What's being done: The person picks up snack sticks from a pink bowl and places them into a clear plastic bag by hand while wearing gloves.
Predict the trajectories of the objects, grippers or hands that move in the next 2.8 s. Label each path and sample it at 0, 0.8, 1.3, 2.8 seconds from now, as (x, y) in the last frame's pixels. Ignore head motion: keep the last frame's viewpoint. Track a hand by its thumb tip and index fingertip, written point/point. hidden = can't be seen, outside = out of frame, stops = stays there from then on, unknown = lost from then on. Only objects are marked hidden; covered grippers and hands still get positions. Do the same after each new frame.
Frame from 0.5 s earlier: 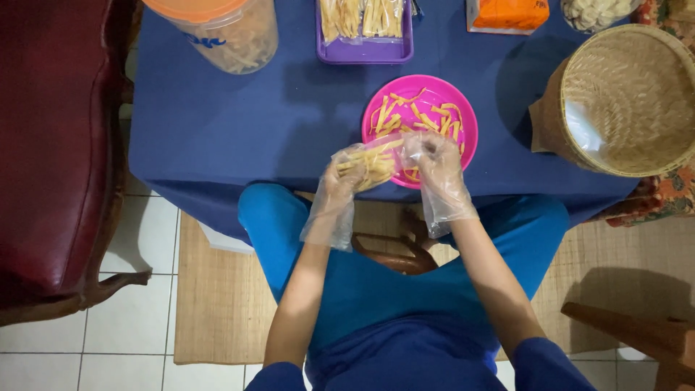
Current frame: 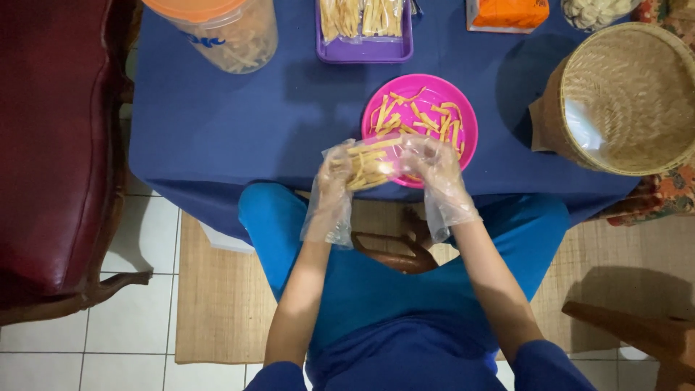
left hand: (353, 155)/(347, 146) (341, 152)/(344, 145) (337, 153)/(340, 150) (354, 159)/(351, 150)
right hand: (397, 158)/(400, 136) (395, 163)/(389, 139) (399, 157)/(395, 134) (402, 159)/(405, 171)

